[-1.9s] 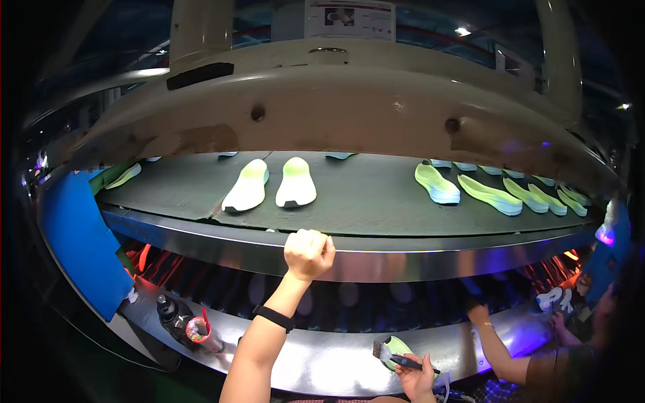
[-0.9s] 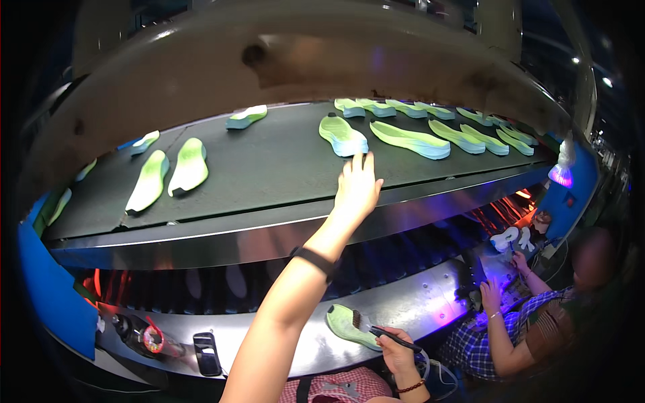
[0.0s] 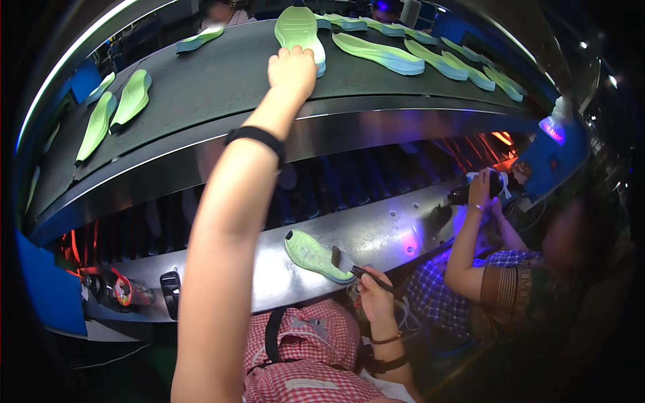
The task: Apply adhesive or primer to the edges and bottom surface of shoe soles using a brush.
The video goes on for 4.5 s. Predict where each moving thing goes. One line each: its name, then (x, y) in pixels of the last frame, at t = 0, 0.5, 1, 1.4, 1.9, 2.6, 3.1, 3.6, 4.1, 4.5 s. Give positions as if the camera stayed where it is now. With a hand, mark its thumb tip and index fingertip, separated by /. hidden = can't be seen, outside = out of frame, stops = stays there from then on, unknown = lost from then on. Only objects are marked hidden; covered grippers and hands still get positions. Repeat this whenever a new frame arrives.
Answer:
black-handled glue brush: (363, 273) (363, 269) (315, 263) (290, 243) (291, 304) (289, 302) (295, 317) (292, 291) (292, 327) (307, 327)
lime green and blue shoe sole: (299, 38) (286, 146) (273, 274) (273, 275) (249, 263) (236, 258) (203, 249) (212, 223) (282, 252) (273, 283)
left hand: (318, 69)/(304, 59) (241, 218)/(256, 193) (234, 262)/(278, 255) (238, 258)/(279, 252) (213, 250)/(251, 239) (199, 254)/(250, 237) (161, 259)/(206, 223) (184, 269)/(230, 243) (237, 269)/(268, 266) (232, 286)/(262, 283)
right hand: (366, 278)/(367, 269) (369, 272)/(368, 265) (317, 263)/(315, 254) (284, 244)/(284, 237) (283, 311)/(278, 301) (278, 312)/(272, 301) (290, 326)/(280, 316) (290, 301)/(284, 284) (292, 337)/(279, 329) (309, 334)/(292, 329)

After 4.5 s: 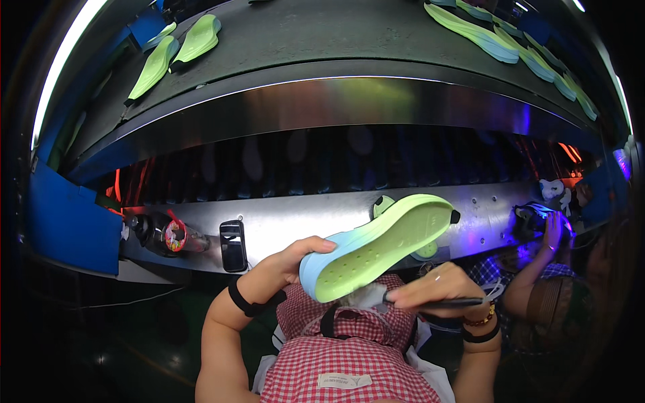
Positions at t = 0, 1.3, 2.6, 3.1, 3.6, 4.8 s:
black-handled glue brush: (411, 300) (414, 292) (375, 253) (378, 254) (381, 255) (359, 260)
lime green and blue shoe sole: (378, 248) (329, 230) (352, 238) (351, 236) (358, 243) (337, 244)
left hand: (333, 247)/(357, 247) (286, 218)/(322, 207) (322, 215)/(354, 210) (320, 215)/(352, 209) (322, 218)/(356, 212) (301, 223)/(335, 211)
right hand: (409, 308)/(397, 300) (407, 301)/(409, 285) (369, 260)/(366, 246) unknown

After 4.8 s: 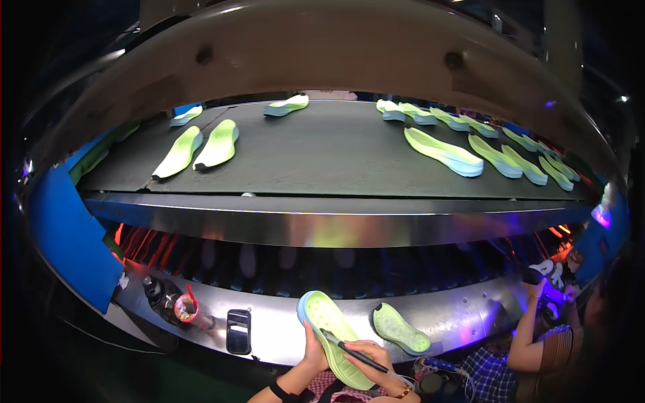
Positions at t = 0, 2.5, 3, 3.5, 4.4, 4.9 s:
black-handled glue brush: (354, 353) hidden hidden (375, 350) (415, 343) (399, 372)
lime green and blue shoe sole: (335, 341) hidden hidden (355, 337) (356, 323) (339, 313)
right hand: (348, 357)/(349, 346) (372, 331)/(372, 319) (371, 336)/(371, 324) (370, 359)/(369, 350) (407, 351)/(408, 341) (391, 375)/(387, 365)

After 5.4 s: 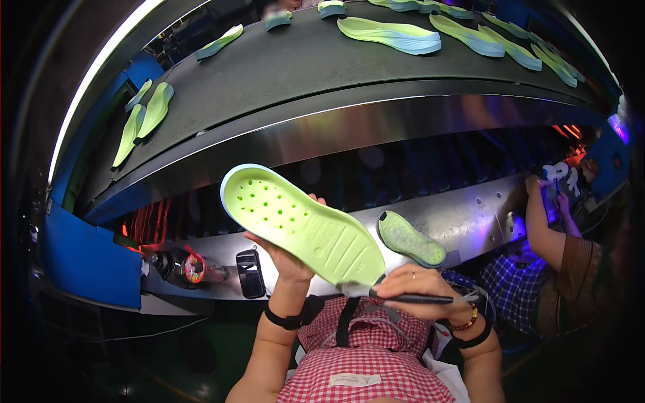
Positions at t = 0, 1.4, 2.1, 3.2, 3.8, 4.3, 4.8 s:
black-handled glue brush: (396, 295) (389, 298) (418, 294) (435, 228) (435, 253) (433, 259) (437, 256)
lime green and blue shoe sole: (303, 228) (348, 186) (387, 266) (378, 248) (210, 72) (194, 83) (194, 83)
left hand: (242, 233)/(296, 195) (298, 222)/(338, 206) (351, 257)/(370, 263) (342, 256)/(366, 254) (183, 138)/(222, 105) outside/(268, 377) (206, 377)/(427, 399)
right hand: (394, 304)/(388, 293) (382, 312)/(375, 303) (418, 307)/(403, 304) (427, 234)/(424, 227) (445, 258)/(443, 241) (444, 260)/(441, 248) (448, 259)/(446, 246)

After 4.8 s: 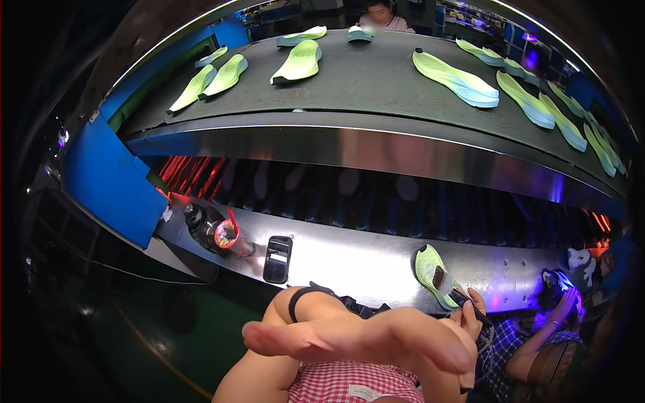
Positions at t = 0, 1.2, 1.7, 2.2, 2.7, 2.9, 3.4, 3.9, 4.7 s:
black-handled glue brush: (461, 297) (452, 291) (454, 291) (454, 287) (457, 285) (457, 289) (453, 290) (458, 292) (449, 259)
lime green and blue shoe sole: (456, 80) (456, 80) (474, 78) (435, 128) (397, 267) (371, 273) (371, 273) (377, 269) (426, 268)
left hand: (259, 342)/(510, 358) (512, 134)/(499, 94) (491, 125)/(476, 95) (394, 155)/(386, 134) (376, 272)/(397, 279) (362, 279)/(378, 278) (357, 282)/(378, 281) (363, 285)/(376, 281) (387, 239)/(432, 251)
right hand: (469, 303)/(470, 291) (455, 293)/(459, 282) (455, 294)/(458, 284) (457, 288)/(458, 279) (462, 286)/(459, 279) (462, 289)/(458, 282) (456, 290)/(453, 284) (460, 294)/(461, 286) (448, 262)/(446, 253)

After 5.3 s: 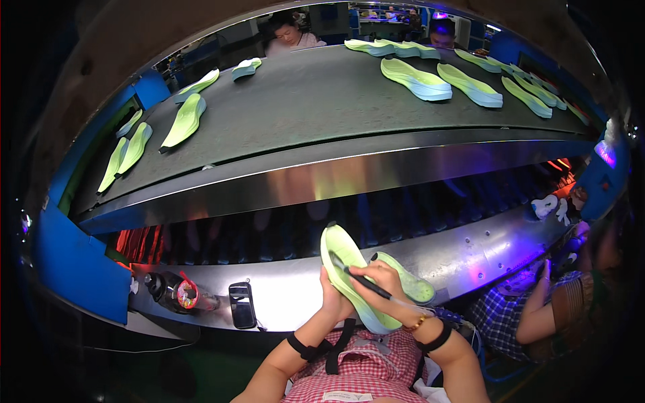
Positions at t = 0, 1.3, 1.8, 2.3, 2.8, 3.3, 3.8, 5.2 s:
black-handled glue brush: (361, 279) (391, 312) (400, 299) (401, 315) (398, 311) (412, 326) (419, 325) (416, 306)
lime green and blue shoe sole: (356, 280) (315, 260) (311, 258) (312, 260) (330, 223) (388, 234) (397, 282) (340, 276)
left hand: (321, 265)/(355, 258) (262, 265)/(312, 229) (255, 266)/(301, 228) (255, 265)/(305, 230) (315, 277)/(360, 247) (342, 272)/(372, 262) (359, 288)/(378, 290) (298, 257)/(349, 244)
right hand: (358, 286)/(356, 274) (389, 318)/(383, 308) (392, 314)/(388, 301) (393, 321)/(387, 309) (393, 319)/(389, 306) (405, 334)/(397, 326) (421, 331)/(407, 327) (412, 313)/(411, 299)

